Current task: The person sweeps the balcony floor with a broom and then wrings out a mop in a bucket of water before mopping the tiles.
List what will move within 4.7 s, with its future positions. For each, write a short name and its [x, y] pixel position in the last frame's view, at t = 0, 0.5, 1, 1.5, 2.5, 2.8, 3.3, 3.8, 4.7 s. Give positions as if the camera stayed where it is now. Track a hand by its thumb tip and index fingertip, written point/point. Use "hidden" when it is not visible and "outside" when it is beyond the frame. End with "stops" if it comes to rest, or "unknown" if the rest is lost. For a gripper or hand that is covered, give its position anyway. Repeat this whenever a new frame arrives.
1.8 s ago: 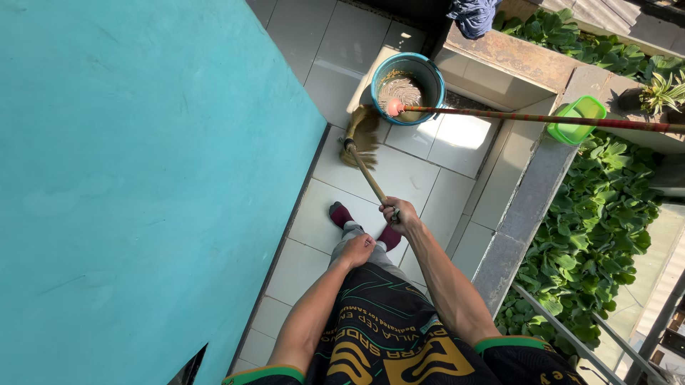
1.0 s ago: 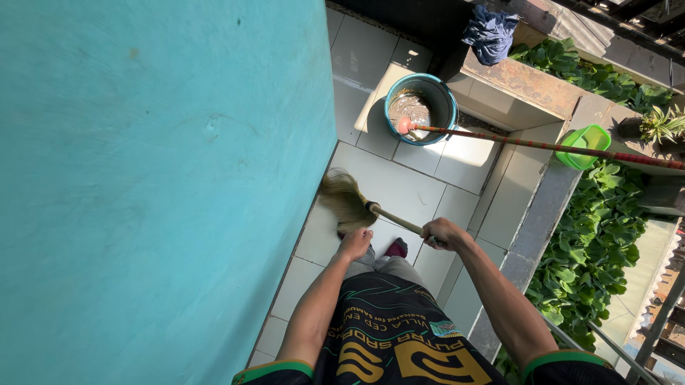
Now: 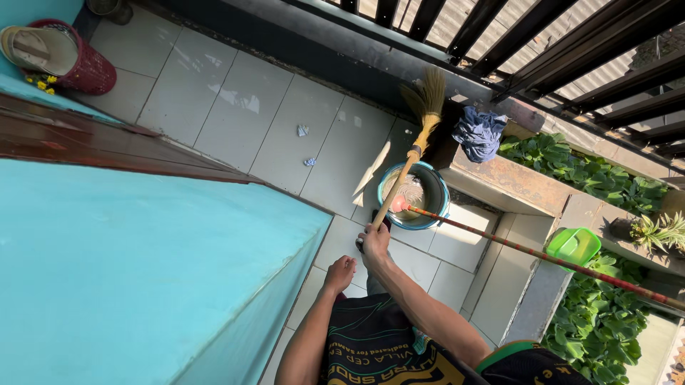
straw broom with wooden handle: [415, 153] [369, 146] [390, 120] [335, 135] [317, 130] [288, 134] [300, 134] [258, 83] [188, 29]
left hand: [356, 258]/[355, 265] [366, 222]/[365, 225] [372, 209]/[372, 210] [354, 229]/[354, 234] [368, 206]/[369, 209] [367, 189]/[368, 192] [330, 143]/[332, 147] [313, 111]/[316, 116] [282, 130]/[287, 133]
right hand: [368, 224]/[369, 224] [380, 174]/[382, 176] [406, 193]/[404, 190] [370, 168]/[366, 169] [366, 160]/[369, 151] [369, 151]/[368, 150] [337, 123]/[342, 123] [329, 50]/[334, 58] [272, 46]/[270, 40]

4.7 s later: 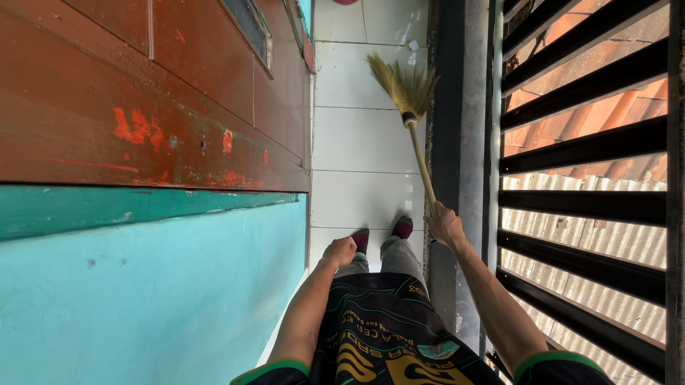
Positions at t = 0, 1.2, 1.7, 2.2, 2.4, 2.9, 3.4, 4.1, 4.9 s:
straw broom with wooden handle: [412, 126] [389, 69] [394, 86] outside outside outside [435, 29] [445, 224] [459, 159]
left hand: [354, 244]/[354, 246] [387, 172]/[386, 177] [384, 147]/[382, 152] [359, 103]/[356, 108] [350, 82]/[349, 88] [346, 76]/[345, 83] [368, 69]/[366, 76] [385, 194]/[382, 196] [384, 210]/[379, 209]
right hand: [428, 216]/[434, 207] [456, 117]/[451, 121] [434, 102]/[433, 106] [408, 38]/[404, 41] [398, 17]/[395, 23] [440, 41]/[436, 40] [452, 88]/[456, 86] [477, 282]/[473, 280] [438, 253]/[430, 254]

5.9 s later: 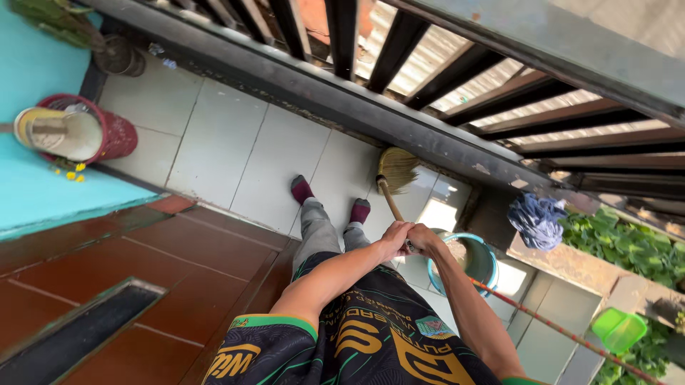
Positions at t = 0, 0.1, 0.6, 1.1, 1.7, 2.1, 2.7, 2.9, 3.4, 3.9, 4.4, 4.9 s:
straw broom with wooden handle: [384, 187] [358, 181] [231, 140] [75, 83] [69, 103] [64, 112] [97, 50] [104, 81] [87, 92] [91, 144] [62, 170] [86, 143]
left hand: [413, 223]/[413, 226] [392, 208]/[394, 211] [268, 151]/[268, 147] [171, 153]/[182, 145] [199, 155]/[212, 152] [220, 165]/[231, 163] [217, 148]/[227, 146] [218, 159]/[227, 156] [202, 155]/[212, 153] [201, 164]/[210, 161] [206, 163]/[215, 161] [205, 168]/[214, 166]
right hand: [405, 232]/[404, 239] [386, 218]/[386, 225] [275, 147]/[276, 151] [151, 103]/[156, 101] [147, 100]/[147, 103] [148, 108]/[144, 110] [173, 85]/[176, 87] [188, 91]/[193, 93] [171, 112]/[175, 116] [158, 135]/[161, 138] [128, 146]/[132, 149] [159, 139]/[161, 140]

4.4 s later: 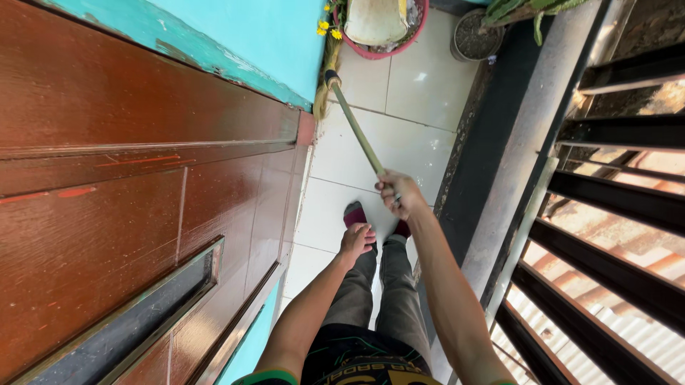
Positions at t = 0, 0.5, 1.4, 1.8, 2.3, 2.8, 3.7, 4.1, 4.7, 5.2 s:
straw broom with wooden handle: [337, 91] [375, 105] [382, 87] [385, 79] [377, 62] [351, 64] [430, 136] [413, 145] [384, 162] [349, 68]
red waste basket with dustpan: [381, 21] [381, 21] [415, 13] [432, 16] [427, 19] stops
left hand: [368, 225]/[370, 227] [362, 227]/[365, 227] [357, 221]/[360, 223] [354, 221]/[357, 223] [357, 226]/[360, 227] [344, 232]/[349, 233] [342, 239]/[345, 241] [359, 235]/[361, 237] [389, 228]/[395, 236] [355, 174]/[370, 176]
right hand: [382, 177]/[378, 178] [394, 208]/[391, 198] [382, 175]/[389, 163] [389, 182]/[396, 168] [385, 138]/[379, 142] [377, 145]/[373, 147] [438, 250]/[433, 234] [450, 243]/[442, 233] [441, 302]/[436, 282] [372, 168]/[369, 159]

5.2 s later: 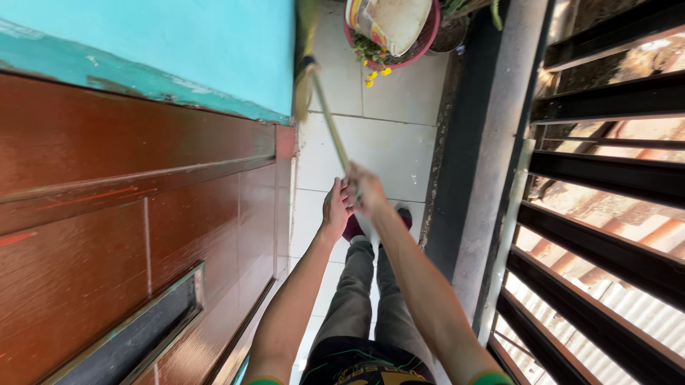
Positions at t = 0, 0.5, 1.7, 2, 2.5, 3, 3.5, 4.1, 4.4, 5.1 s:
straw broom with wooden handle: [315, 77] [371, 140] [460, 109] [389, 177] [391, 242] outside outside outside outside [346, 58]
left hand: [336, 181]/[352, 182] [338, 227]/[350, 229] [367, 238]/[369, 238] [411, 243]/[408, 231] [402, 220]/[402, 204] outside outside [338, 84]/[323, 77] [345, 103]/[332, 95] [352, 316]/[342, 318]
right hand: [351, 173]/[348, 164] [423, 232]/[415, 228] [459, 228]/[461, 217] [455, 299]/[449, 285] [497, 243]/[467, 297] [451, 22]/outside outside outside outside [322, 264]/[325, 256]

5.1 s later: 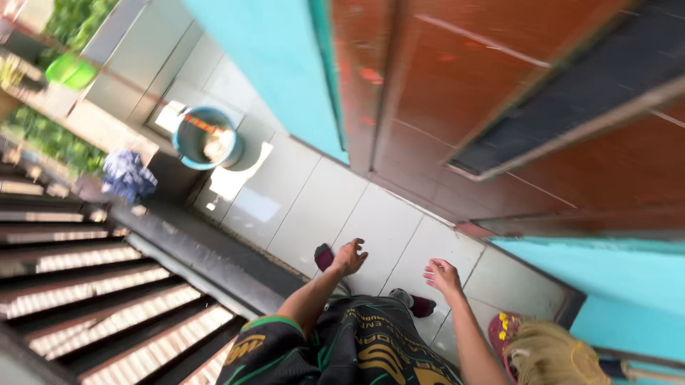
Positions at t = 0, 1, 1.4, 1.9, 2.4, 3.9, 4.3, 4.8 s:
string mop with red patterned handle: [161, 101] [161, 101] [161, 101] [161, 101] [184, 118] [163, 120] [161, 124] [156, 123]
left hand: [368, 252]/[363, 239] [197, 187]/[198, 191] [202, 156]/[204, 159] [225, 150]/[222, 150] [236, 161]/[234, 156] [193, 132]/[184, 124] [195, 131]/[185, 125] [182, 126]/[173, 121]
right hand: [427, 255]/[424, 254] [220, 146]/[225, 149] [216, 137]/[220, 139] [230, 140]/[228, 128] [214, 137]/[212, 131] [162, 130]/[162, 122] [161, 130]/[167, 130] [164, 109]/[160, 126]

